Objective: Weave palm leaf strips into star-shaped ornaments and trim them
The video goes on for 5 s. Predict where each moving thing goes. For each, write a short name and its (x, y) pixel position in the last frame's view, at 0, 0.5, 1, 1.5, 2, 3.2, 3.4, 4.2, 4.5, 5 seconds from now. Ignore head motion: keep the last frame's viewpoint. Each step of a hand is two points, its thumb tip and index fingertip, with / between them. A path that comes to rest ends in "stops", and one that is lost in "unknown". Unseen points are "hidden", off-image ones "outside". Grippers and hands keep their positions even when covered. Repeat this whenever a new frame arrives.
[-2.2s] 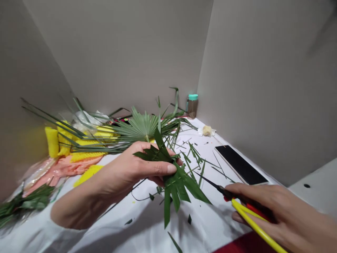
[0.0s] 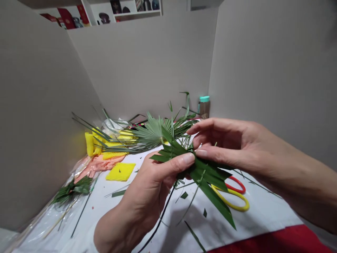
woven palm leaf star ornament: (192, 162) (193, 166) (199, 156) (209, 161) (215, 164) (266, 183) (270, 192) (219, 193) (224, 189) (225, 181)
left hand: (196, 150)/(201, 146) (189, 151)/(198, 154) (178, 139)/(198, 144) (198, 145)/(202, 145) (211, 150)/(208, 153) (241, 189)/(229, 166) (240, 185)/(230, 165) (196, 173)/(188, 165) (199, 173)/(190, 165) (219, 184)/(208, 165)
right hand: (194, 151)/(188, 137) (196, 155)/(188, 143) (200, 145)/(197, 135) (208, 145)/(204, 130) (211, 140)/(209, 120) (254, 153)/(237, 113) (251, 161)/(232, 119) unknown

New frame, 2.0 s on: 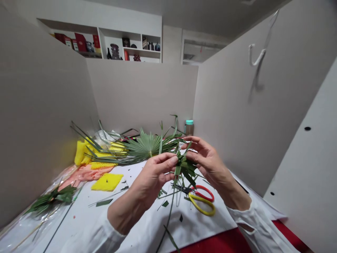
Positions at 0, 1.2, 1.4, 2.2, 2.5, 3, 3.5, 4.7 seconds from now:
woven palm leaf star ornament: (184, 167) (203, 172) (204, 176) (183, 181) (187, 181) (188, 176) (186, 176) (198, 166)
left hand: (181, 156)/(181, 159) (193, 176)/(191, 167) (193, 175)/(191, 166) (173, 171)/(168, 167) (175, 173)/(170, 168) (184, 176)/(181, 167) (186, 179)/(181, 169) (189, 176)/(184, 170)
right hand: (184, 152)/(184, 140) (195, 155)/(194, 137) (194, 159)/(192, 140) (219, 185)/(197, 160) (192, 178)/(201, 148) (192, 173)/(204, 147) (187, 178)/(193, 150) (189, 164)/(194, 159)

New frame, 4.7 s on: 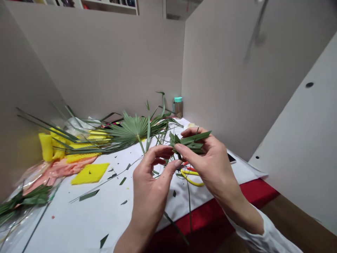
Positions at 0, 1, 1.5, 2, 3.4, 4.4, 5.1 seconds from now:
woven palm leaf star ornament: (187, 144) (151, 158) (151, 160) (147, 159) (157, 162) (175, 154) (179, 154)
left hand: (177, 157)/(172, 151) (158, 162)/(148, 151) (159, 165)/(150, 155) (154, 165)/(147, 163) (167, 167)/(158, 158) (169, 178)/(167, 171) (177, 179)/(174, 182)

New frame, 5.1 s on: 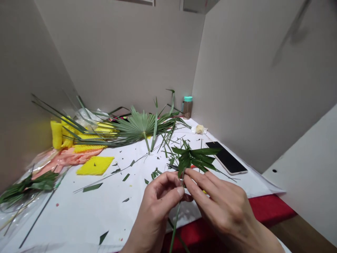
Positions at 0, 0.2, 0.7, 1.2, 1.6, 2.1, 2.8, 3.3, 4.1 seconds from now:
woven palm leaf star ornament: (191, 158) (191, 156) (179, 161) (171, 174) (165, 182) (190, 184) (219, 198) (229, 205) (241, 213)
left hand: (187, 186)/(183, 189) (185, 182)/(184, 180) (183, 182)/(180, 186) (173, 194)/(169, 198) (171, 204)/(168, 211) (186, 220)/(192, 227) (205, 236)/(217, 249) (218, 238)/(224, 248) (220, 237)/(230, 250)
right hand: (196, 186)/(185, 178) (198, 181)/(187, 174) (194, 186)/(181, 180) (183, 195)/(170, 197) (176, 204)/(166, 209) (184, 205)/(181, 210) (206, 215)/(206, 217) (208, 225)/(219, 235) (224, 240)/(234, 248)

